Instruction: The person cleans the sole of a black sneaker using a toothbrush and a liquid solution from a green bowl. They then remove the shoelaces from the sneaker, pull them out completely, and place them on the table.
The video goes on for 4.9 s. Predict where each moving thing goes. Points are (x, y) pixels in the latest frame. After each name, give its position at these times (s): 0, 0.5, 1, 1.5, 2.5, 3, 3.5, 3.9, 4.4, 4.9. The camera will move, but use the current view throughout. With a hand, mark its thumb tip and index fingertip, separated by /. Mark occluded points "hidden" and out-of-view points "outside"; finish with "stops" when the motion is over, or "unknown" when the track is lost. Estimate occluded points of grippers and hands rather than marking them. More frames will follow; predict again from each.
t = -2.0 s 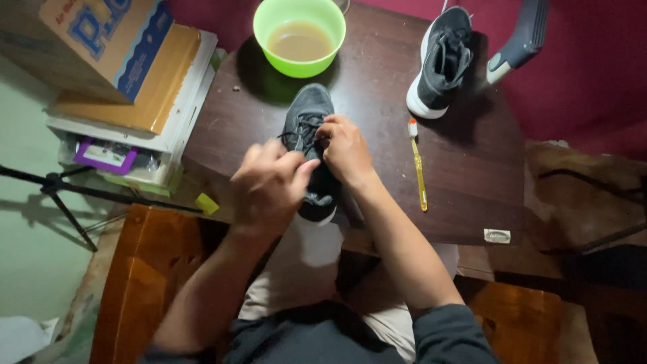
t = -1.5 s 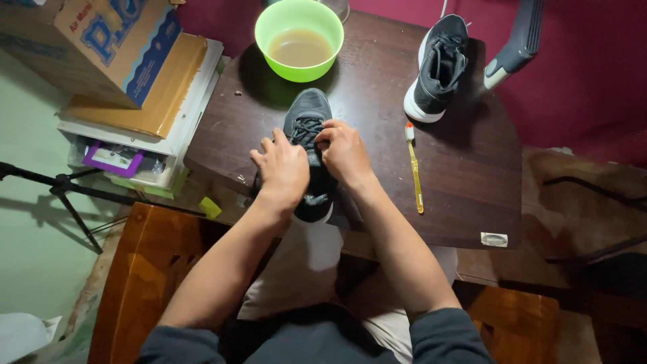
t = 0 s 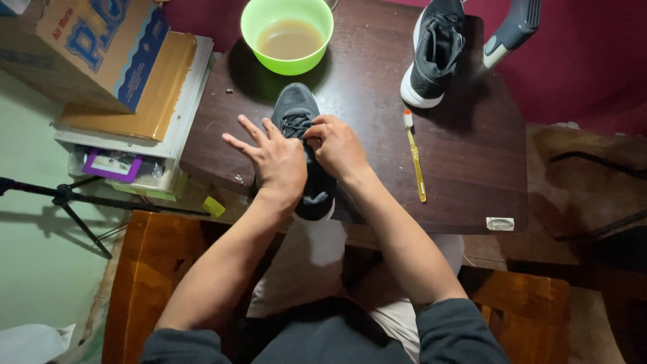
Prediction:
black shoelace: (297, 126) (303, 124) (303, 125) (310, 123) (319, 130) (307, 129) (288, 127) (298, 123) (282, 129) (297, 127)
left hand: (288, 149)/(280, 147) (310, 136)/(292, 144) (294, 148)/(291, 145) (298, 145)/(299, 143) (317, 138)/(320, 115) unknown
right hand: (309, 142)/(305, 137) (312, 141)/(307, 139) (316, 142)/(314, 127) (320, 140)/(320, 142) (326, 130)/(323, 128) (330, 171)/(349, 128) (333, 168)/(337, 136) (331, 164)/(332, 149) (332, 165)/(331, 145) (345, 160)/(340, 148)

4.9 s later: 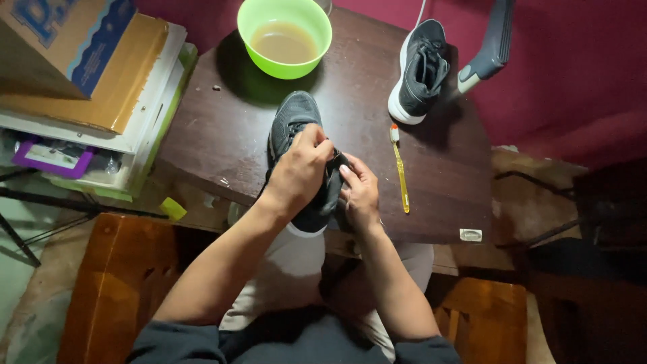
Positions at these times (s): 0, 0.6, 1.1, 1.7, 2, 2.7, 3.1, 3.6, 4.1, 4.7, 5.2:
black sneaker with white sole: (303, 162) (304, 160) (304, 161) (302, 161) (300, 162) (318, 161) stops
black shoelace: (299, 130) (304, 133) (303, 133) (301, 134) (296, 134) (321, 144) stops
left hand: (330, 153)/(324, 155) (332, 152)/(326, 156) (329, 152)/(325, 160) (317, 154)/(319, 159) (316, 153)/(319, 156) (318, 168)/(278, 119) (319, 178)/(282, 131) (304, 182)/(291, 147) (299, 162)/(293, 106) (314, 156)/(326, 132) (312, 133)/(312, 134)
right hand: (340, 167)/(335, 155) (342, 166)/(339, 155) (341, 166)/(338, 153) (331, 170)/(332, 154) (344, 155)/(329, 150) (428, 149)/(426, 151) (464, 107)/(455, 111) (614, 176)/(589, 183) (342, 171)/(356, 121) (340, 167)/(332, 130) (328, 144)/(329, 142)

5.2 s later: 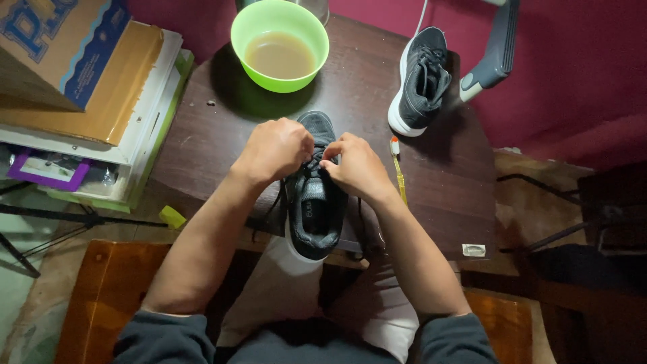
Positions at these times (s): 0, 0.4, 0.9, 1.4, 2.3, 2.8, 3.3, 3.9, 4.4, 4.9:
left hand: (307, 155)/(308, 155) (309, 156)/(307, 160) (312, 189)/(301, 133) (285, 189)/(286, 158) (294, 186)/(293, 181) (289, 183)/(291, 181) (292, 184)/(291, 179) (289, 182)/(290, 179) stops
right hand: (324, 166)/(325, 163) (323, 163)/(324, 161) (324, 187)/(327, 143) (355, 197)/(362, 164) (455, 208)/(431, 206) (310, 199)/(318, 204) (304, 198)/(313, 201) (304, 196)/(311, 200) (328, 200)/(319, 186) (316, 200)/(321, 199)

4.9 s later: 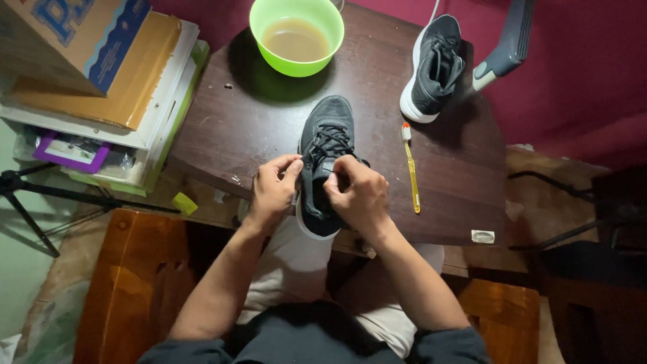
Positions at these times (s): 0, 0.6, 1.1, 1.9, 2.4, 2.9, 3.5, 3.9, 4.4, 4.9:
left hand: (298, 160)/(303, 157) (300, 162)/(308, 161) (303, 163)/(304, 162) (308, 166)/(306, 158) (319, 166)/(308, 157) (299, 165)/(307, 164) (300, 162)/(310, 164) (297, 166)/(310, 168) stops
right hand: (329, 176)/(334, 174) (319, 169)/(319, 168) (318, 162)/(321, 167) (319, 164)/(319, 162) (342, 161)/(338, 159) (323, 167)/(319, 159) (320, 169)/(315, 163) (316, 175)/(311, 169) (322, 168)/(318, 164) (318, 171)/(313, 168)

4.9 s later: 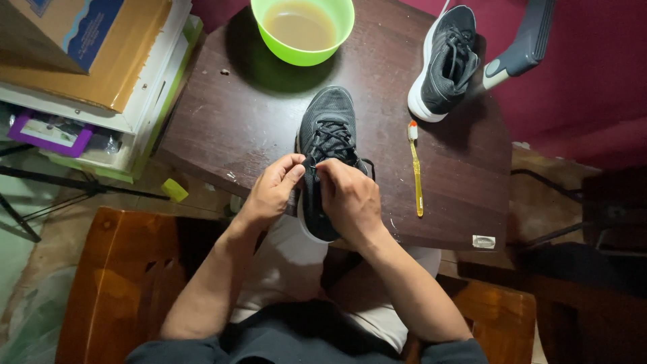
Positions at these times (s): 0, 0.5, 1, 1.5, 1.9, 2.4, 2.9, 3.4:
black shoelace: (331, 139) (331, 136) (325, 138) (319, 136) (317, 142) (314, 147) (337, 144) (340, 138)
left hand: (299, 167)/(309, 168) (312, 167)/(309, 162) (324, 176)/(315, 161) (301, 157)/(306, 160) (232, 118)/(237, 116) (108, 306)/(141, 294) (310, 180)/(307, 129) (325, 179)/(331, 151)
right hand: (323, 174)/(317, 171) (328, 166)/(325, 167) (331, 174)/(327, 171) (322, 175)/(327, 152) (342, 205)/(389, 140) (351, 182)/(360, 153) (365, 170)/(366, 147) (340, 187)/(352, 172)

